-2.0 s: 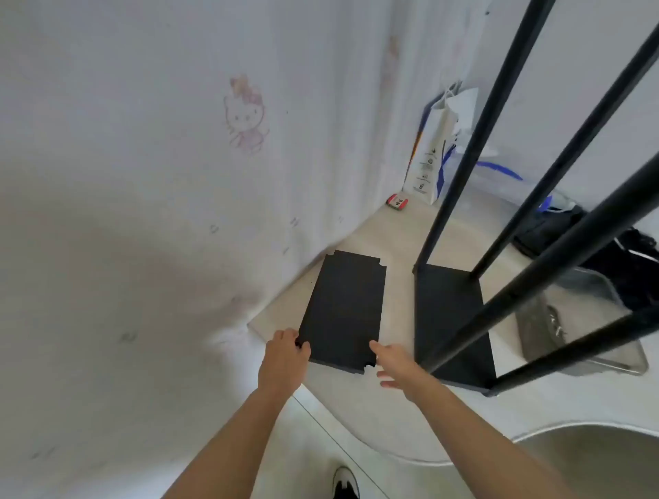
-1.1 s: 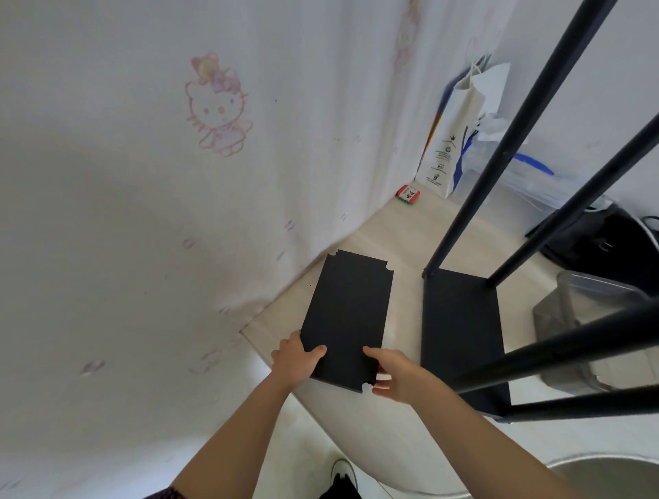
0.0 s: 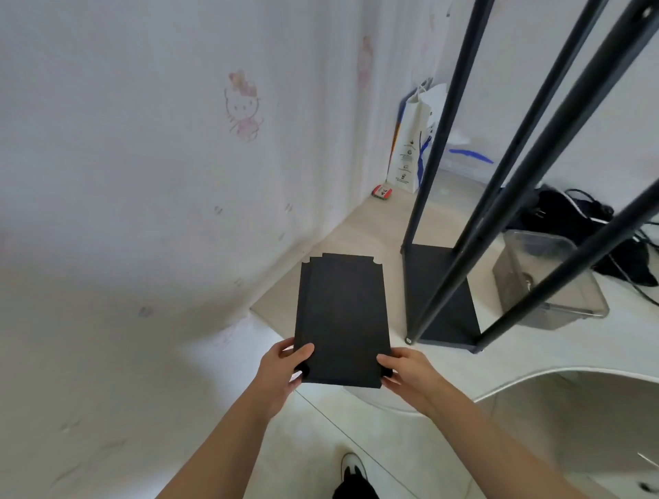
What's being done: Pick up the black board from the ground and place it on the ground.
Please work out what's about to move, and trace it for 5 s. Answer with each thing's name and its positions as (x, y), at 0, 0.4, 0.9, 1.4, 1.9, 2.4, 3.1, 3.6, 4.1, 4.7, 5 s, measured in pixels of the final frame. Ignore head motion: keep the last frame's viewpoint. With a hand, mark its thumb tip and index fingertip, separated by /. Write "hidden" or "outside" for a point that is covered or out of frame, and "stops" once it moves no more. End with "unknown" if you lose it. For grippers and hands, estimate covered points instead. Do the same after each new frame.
stack of black notched boards: (342, 320) (353, 398) outside outside outside outside outside outside outside stops
left hand: (309, 346)/(301, 340) (313, 435)/(303, 422) outside outside outside outside outside outside outside outside outside
right hand: (378, 360)/(375, 355) (397, 453)/(395, 444) outside outside outside outside outside outside outside outside outside

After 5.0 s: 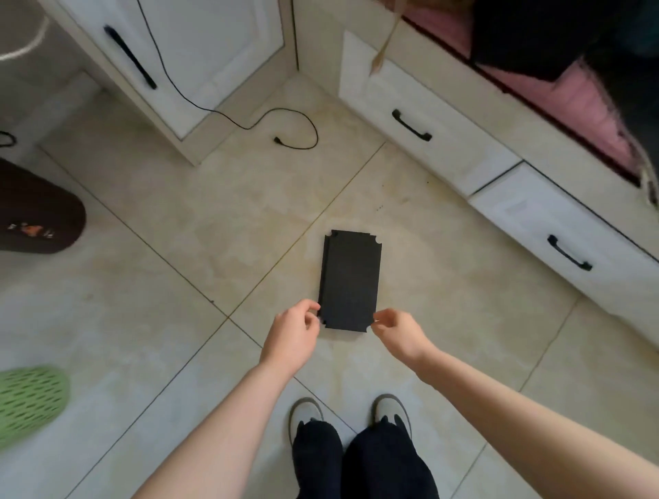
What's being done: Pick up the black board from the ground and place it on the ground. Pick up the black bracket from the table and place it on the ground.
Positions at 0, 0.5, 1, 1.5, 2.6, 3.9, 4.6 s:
left hand: (311, 316)/(318, 307) outside/(120, 483) unknown
right hand: (378, 326)/(375, 316) (337, 398)/(319, 363) unknown

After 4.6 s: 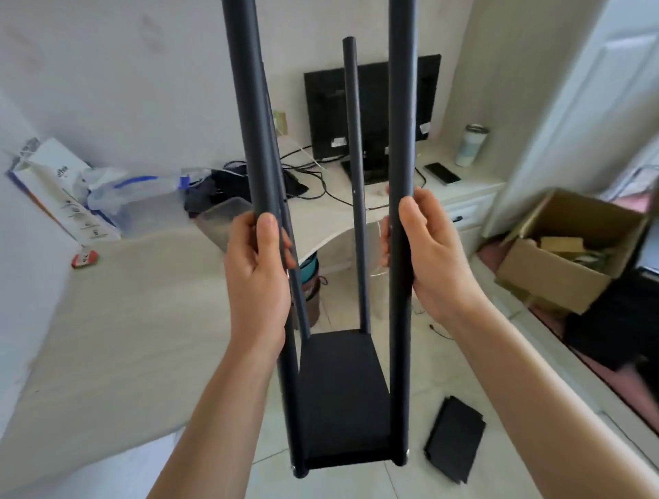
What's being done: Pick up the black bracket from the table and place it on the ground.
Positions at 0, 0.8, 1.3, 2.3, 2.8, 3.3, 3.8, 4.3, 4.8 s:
black four-pole bracket: (345, 394) outside outside outside outside outside outside outside outside
left hand: (265, 213)/(283, 223) outside outside outside outside outside outside outside outside
right hand: (399, 199)/(383, 200) outside outside outside outside outside outside outside outside

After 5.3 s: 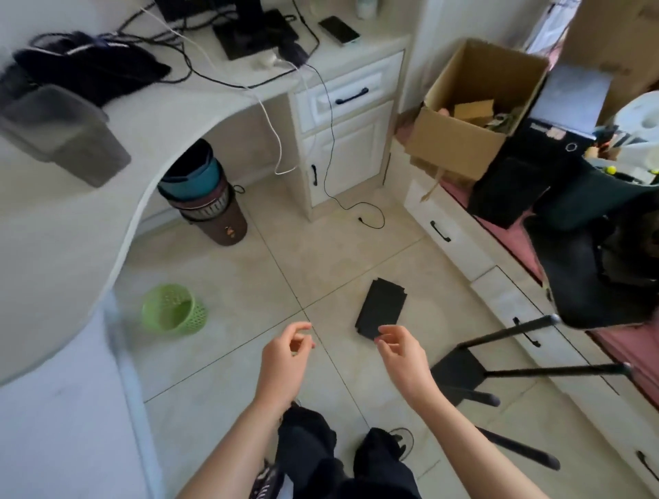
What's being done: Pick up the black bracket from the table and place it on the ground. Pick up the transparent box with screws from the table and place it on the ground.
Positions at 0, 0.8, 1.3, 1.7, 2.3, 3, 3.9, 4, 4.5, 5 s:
transparent box with screws: (67, 136) (67, 136) (67, 136) (67, 136) (71, 134) (82, 153) (185, 180) (197, 195) (267, 276) (376, 376)
left hand: (305, 342)/(312, 329) (105, 294)/(101, 279) (63, 211)/(59, 198) outside/(0, 125) (22, 107)/(4, 98) (14, 131)/(17, 141) (116, 172)/(118, 172) (128, 183)/(129, 183) (213, 237)/(212, 236) (336, 311)/(337, 312)
right hand: (381, 339)/(380, 329) (182, 255)/(180, 252) (119, 176)/(112, 175) (85, 143)/(86, 146) (79, 138)/(79, 145) (101, 135)/(99, 138) (215, 155)/(215, 149) (228, 177)/(231, 167) (301, 292)/(311, 279) (428, 439)/(442, 427)

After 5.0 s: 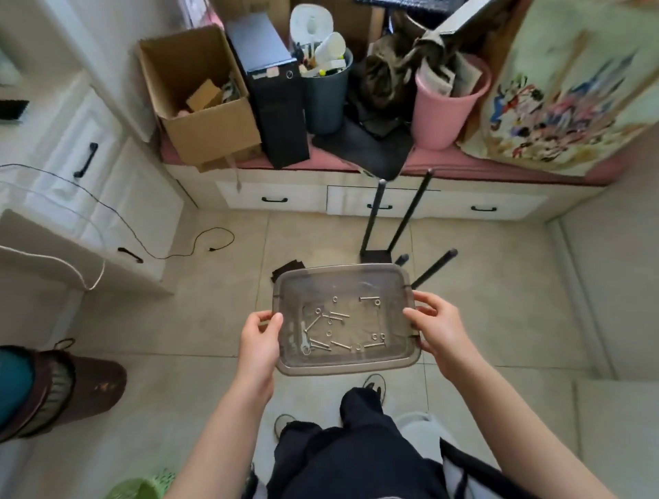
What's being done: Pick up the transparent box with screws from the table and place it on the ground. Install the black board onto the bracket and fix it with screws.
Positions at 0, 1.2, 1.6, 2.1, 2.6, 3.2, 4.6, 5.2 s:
transparent box with screws: (345, 319) (550, 252) (580, 254) (528, 277) (465, 288) (447, 291) (450, 286) (450, 286)
left hand: (278, 314)/(279, 314) (511, 219)/(507, 215) (532, 235)/(543, 220) (501, 260)/(497, 247) (452, 281)/(446, 273) (436, 292)/(436, 285) (432, 294)/(425, 284) (397, 295)/(396, 296)
right hand: (405, 310)/(403, 296) (607, 268)/(622, 259) (635, 265)/(646, 266) (565, 293)/(569, 287) (486, 306)/(488, 303) (457, 309)/(457, 309) (470, 296)/(471, 293) (436, 287)/(435, 279)

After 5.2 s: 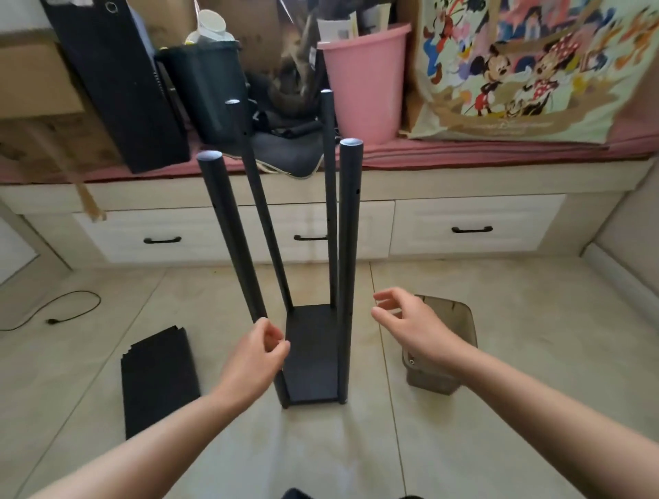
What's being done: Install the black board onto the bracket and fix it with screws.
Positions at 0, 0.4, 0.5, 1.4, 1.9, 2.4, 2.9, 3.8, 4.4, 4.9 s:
black four-pole bracket: (313, 353) (314, 353) (314, 354) (288, 365) (292, 363) (289, 362) (299, 365) (302, 354) (296, 351) (296, 351)
left hand: (286, 340)/(282, 340) (263, 298)/(254, 282) (259, 290)/(255, 275) (182, 286)/(178, 257) (217, 321)/(206, 264) (232, 311)/(230, 293) (202, 289)/(201, 270) (197, 279)/(197, 256) (158, 312)/(162, 301) (64, 378)/(75, 373)
right hand: (370, 305)/(371, 293) (344, 270)/(338, 254) (343, 269)/(335, 258) (226, 298)/(228, 297) (330, 245)/(345, 242) (330, 242)/(347, 218) (358, 248)/(367, 235) (366, 268)/(375, 247) (320, 318)/(326, 314) (226, 375)/(223, 385)

